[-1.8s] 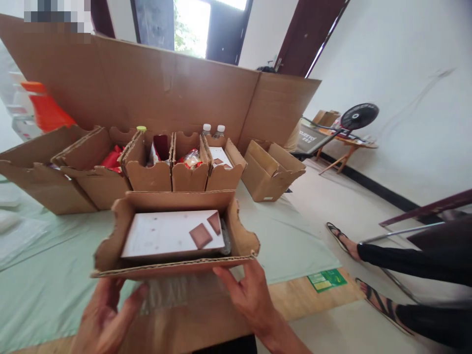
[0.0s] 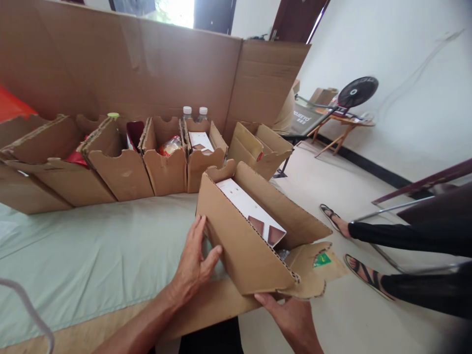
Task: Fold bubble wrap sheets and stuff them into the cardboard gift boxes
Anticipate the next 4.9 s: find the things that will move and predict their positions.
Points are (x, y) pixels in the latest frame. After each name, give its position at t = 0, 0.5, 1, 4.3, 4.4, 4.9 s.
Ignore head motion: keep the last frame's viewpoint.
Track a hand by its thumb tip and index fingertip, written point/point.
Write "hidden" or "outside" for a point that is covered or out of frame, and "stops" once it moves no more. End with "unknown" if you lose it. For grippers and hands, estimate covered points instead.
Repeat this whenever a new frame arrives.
cardboard box with white chocolate carton: (254, 232) (266, 211) (262, 196) (256, 192) (254, 188) (247, 172)
left hand: (218, 244)/(206, 216) (239, 284)/(235, 234) (237, 274)/(232, 229) (249, 254)/(242, 215) (247, 245)/(239, 209) (214, 247)/(220, 231)

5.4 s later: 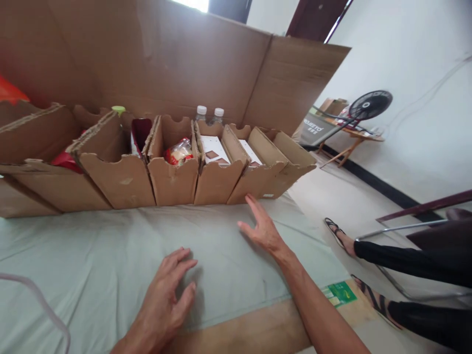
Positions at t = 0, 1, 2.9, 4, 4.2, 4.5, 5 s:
cardboard box with white chocolate carton: (218, 165) (282, 280) (229, 183) stops
left hand: (188, 279)/(197, 263) (164, 287)/(148, 243) (23, 321)/(31, 282) (11, 342)/(6, 312) (11, 341)/(10, 312) (11, 340)/(4, 314) outside
right hand: (240, 219)/(243, 195) outside/(397, 331) unknown

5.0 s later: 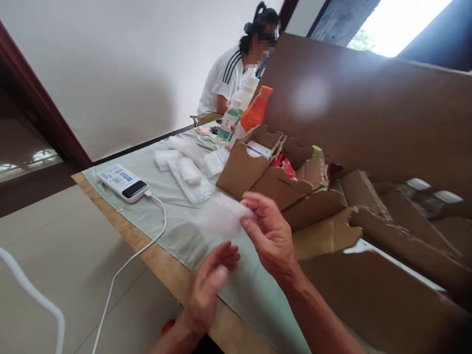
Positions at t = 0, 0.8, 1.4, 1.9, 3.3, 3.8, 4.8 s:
bubble wrap sheet: (223, 216) (304, 351) outside outside outside outside outside
left hand: (222, 265)/(231, 246) (274, 296)/(300, 299) outside/(249, 293) (280, 297)/(265, 264) outside outside (277, 239)/(280, 219)
right hand: (243, 219)/(242, 203) outside outside outside outside outside outside

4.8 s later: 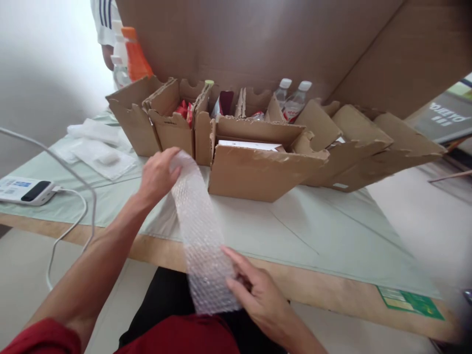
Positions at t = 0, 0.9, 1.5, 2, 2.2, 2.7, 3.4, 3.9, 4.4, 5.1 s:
bubble wrap sheet: (201, 236) (181, 202) (182, 215) (184, 221) (184, 219) (183, 224) (214, 244) (344, 137) (297, 147) (296, 155)
left hand: (179, 168)/(179, 153) (171, 226)/(171, 202) (170, 238)/(174, 226) (169, 240)/(176, 227) (172, 233)/(174, 219) (172, 228)/(170, 213) (202, 230)/(193, 208) (224, 224)/(224, 213) (226, 234)/(234, 224) (224, 234)/(231, 223)
right hand: (233, 276)/(219, 248) (203, 245)/(189, 235) (200, 239)/(193, 230) (196, 241)/(190, 230) (194, 246)/(187, 232) (193, 246)/(187, 231) (231, 261)/(224, 235) (371, 141)/(363, 130) (306, 145)/(300, 146) (303, 143)/(297, 149)

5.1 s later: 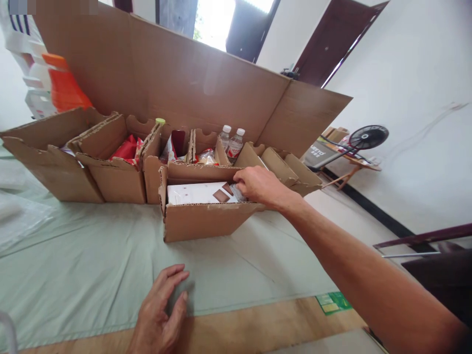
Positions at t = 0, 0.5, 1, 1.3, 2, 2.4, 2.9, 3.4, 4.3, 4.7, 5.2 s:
cardboard box with white chocolate carton: (206, 204) (208, 203) (187, 207) (228, 270) (261, 250) (259, 228) (253, 212) (238, 181) (235, 164) stops
bubble wrap sheet: (239, 192) (240, 192) (243, 205) (278, 274) (287, 272) (275, 254) (259, 237) hidden hidden hidden hidden
cardboard box with red snack bag: (207, 149) (207, 149) (207, 149) (207, 149) (207, 149) (207, 149) (207, 149) (207, 149) (206, 167) (231, 233) (266, 274)
left hand: (180, 291)/(188, 274) (187, 230)/(166, 199) (149, 251)/(132, 221) (164, 302)/(157, 268) (218, 250)/(208, 222) (230, 281)/(229, 242) (229, 281)/(224, 238) (224, 274)/(225, 247) (222, 274)/(228, 254) (168, 267)/(160, 239) (204, 298)/(199, 262)
right hand: (242, 182)/(239, 186) (241, 220)/(240, 206) (245, 258)/(241, 243) (273, 317)/(270, 300) (275, 314)/(299, 281) (258, 273)/(263, 260) (249, 256)/(256, 249) (238, 214)/(238, 216) (212, 178)/(208, 169) (261, 280)/(246, 277) (294, 336)/(294, 310)

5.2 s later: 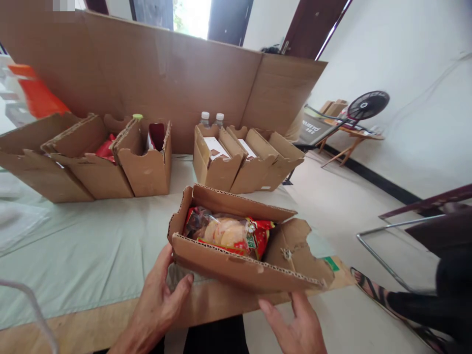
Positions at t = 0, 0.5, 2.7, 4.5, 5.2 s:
cardboard box with red snack bag: (240, 241) (230, 194) (225, 188) stops
bubble wrap sheet: hidden hidden outside (188, 253) (201, 255)
left hand: (186, 268)/(182, 239) (197, 230)/(187, 206) (121, 270)/(129, 248) (123, 256)/(118, 260) (143, 259)/(136, 239)
right hand: (270, 293)/(273, 273) (248, 220)/(247, 214) (129, 244)/(120, 238) (265, 272)/(267, 249) (270, 268)/(271, 252)

